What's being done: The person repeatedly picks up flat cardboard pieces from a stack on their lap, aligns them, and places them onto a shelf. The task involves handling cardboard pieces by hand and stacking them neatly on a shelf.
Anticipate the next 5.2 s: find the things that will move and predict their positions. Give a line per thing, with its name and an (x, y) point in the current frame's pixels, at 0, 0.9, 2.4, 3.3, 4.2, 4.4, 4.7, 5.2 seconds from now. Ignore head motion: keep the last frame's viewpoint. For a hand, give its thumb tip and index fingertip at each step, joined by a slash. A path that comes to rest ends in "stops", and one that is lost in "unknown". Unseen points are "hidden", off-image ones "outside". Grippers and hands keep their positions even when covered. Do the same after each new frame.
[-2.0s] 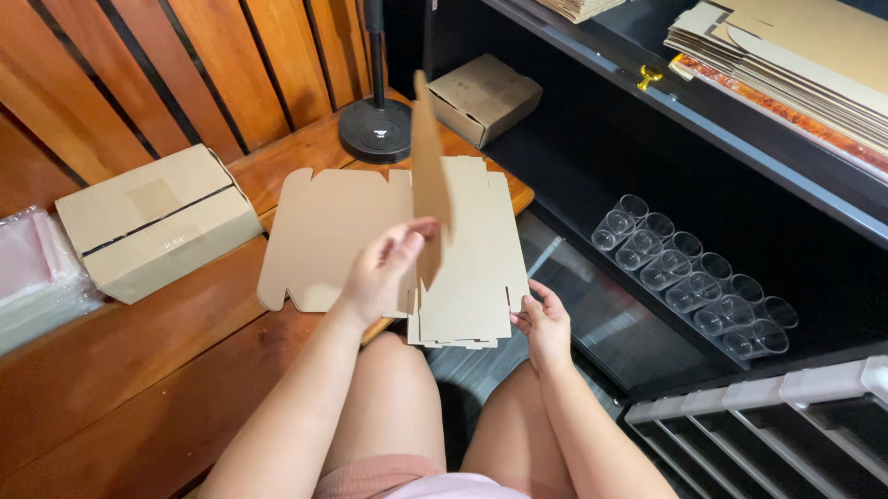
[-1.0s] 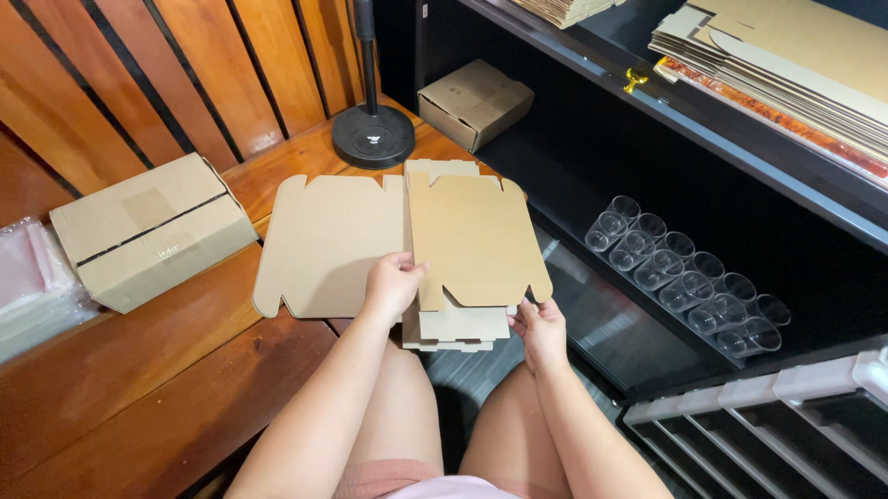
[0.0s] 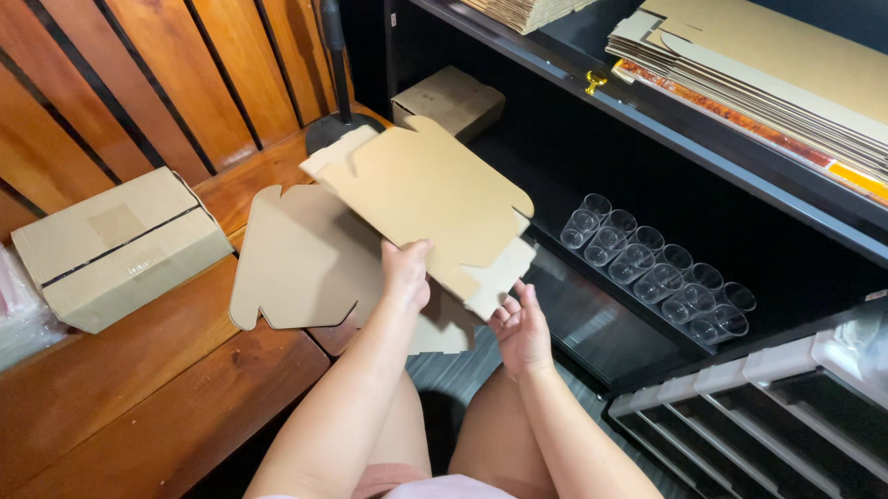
flat die-cut cardboard box blank: (423, 205) (415, 216) (780, 55) (792, 58) (778, 67) (768, 59) stops
left hand: (434, 238)/(406, 226) (367, 236)/(347, 224) (634, 43)/(627, 42) (663, 26)/(651, 29) (658, 30)/(594, 13) (631, 25)/(575, 10) (559, 116)/(520, 82) (348, 269)/(337, 253)
right hand: (530, 287)/(513, 279) (501, 285)/(516, 273) outside outside outside outside (800, 193)/(823, 183) (538, 278)/(542, 269)

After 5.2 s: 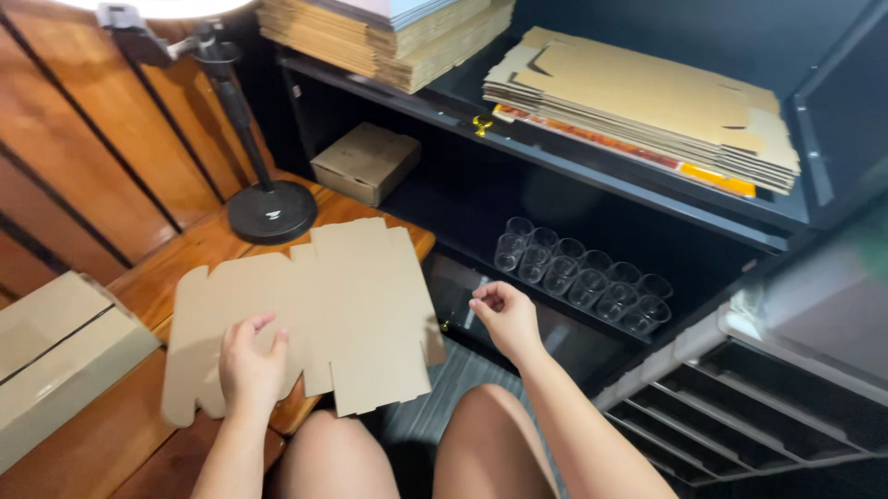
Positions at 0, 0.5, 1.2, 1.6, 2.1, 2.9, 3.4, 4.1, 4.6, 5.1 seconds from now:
flat die-cut cardboard box blank: (308, 316) (309, 317) (307, 316) (308, 317) (312, 316) (341, 315) (351, 312) (343, 311) (325, 310) (313, 324)
left hand: (286, 332)/(271, 319) (245, 373)/(222, 358) (244, 373)/(201, 363) (245, 374)/(201, 365) (251, 372)/(196, 363) (257, 372)/(233, 359) (264, 376)/(251, 357) (265, 374)/(253, 355) (248, 369)/(250, 348) (281, 383)/(273, 359)
right hand: (474, 305)/(475, 295) (434, 335)/(444, 337) (430, 338)/(441, 348) (433, 336)/(441, 346) (438, 336)/(442, 340) (484, 323)/(486, 323) (495, 314)/(501, 311) (439, 269)/(405, 268) (375, 321)/(381, 307) (376, 333)/(381, 323)

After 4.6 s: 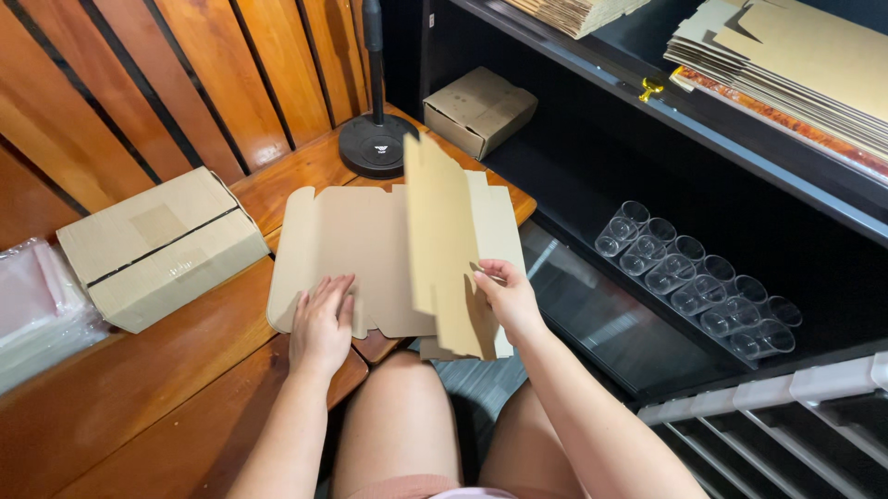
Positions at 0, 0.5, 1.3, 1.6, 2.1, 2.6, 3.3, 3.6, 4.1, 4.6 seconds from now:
flat die-cut cardboard box blank: (430, 256) (415, 267) (444, 269) (454, 292) (465, 243) (434, 215) (473, 227) (501, 226) (717, 128) outside
left hand: (350, 297)/(353, 278) (379, 317)/(372, 293) (387, 269)/(339, 241) (396, 244)/(388, 246) (398, 224)/(381, 225) (401, 234)/(385, 243) (402, 264)/(377, 224) (410, 278)/(398, 232) (554, 191)/(535, 122) (765, 32)/outside
right hand: (475, 278)/(481, 264) (470, 290)/(473, 280) (501, 299)/(502, 280) (526, 302)/(515, 287) (614, 281)/(547, 275) (526, 275)/(565, 258) (547, 279)/(562, 251) (595, 289)/(603, 247) (844, 258)/(886, 189) outside

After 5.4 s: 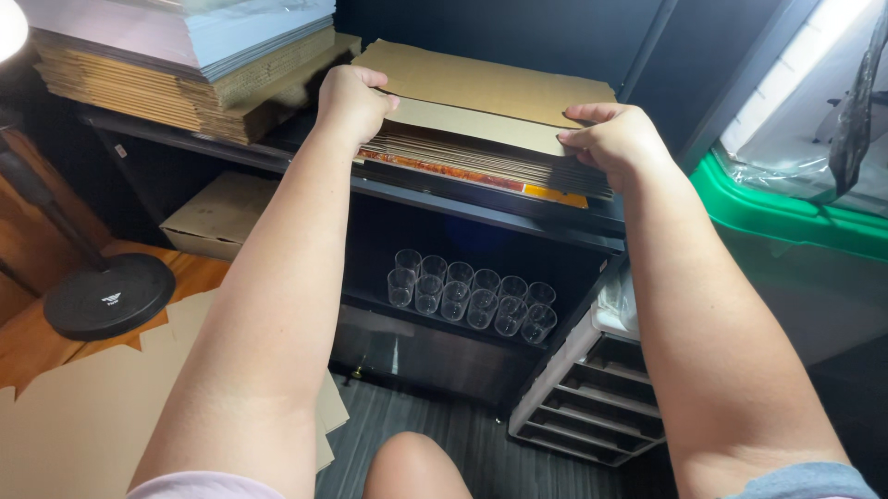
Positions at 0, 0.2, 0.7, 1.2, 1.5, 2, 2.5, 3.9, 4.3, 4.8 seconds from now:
flat die-cut cardboard box blank: (483, 97) (480, 111) (477, 111) (480, 114) (413, 116) stops
flat die-cut cardboard box blank: (153, 395) (153, 395) (153, 395) (153, 395) (153, 395) (153, 395) (153, 395) outside outside outside
left hand: (395, 102)/(383, 78) (395, 109)/(383, 91) (395, 119)/(376, 94) (391, 108)/(356, 99) (334, 122)/(301, 91) (140, 404)/(88, 391) outside outside outside outside
right hand: (558, 136)/(565, 113) (554, 145)/(562, 117) (551, 155)/(569, 127) (556, 141)/(585, 120) (507, 143)/(516, 126) (359, 346)/(361, 337) (340, 386)/(346, 390) (327, 401)/(339, 400) stops

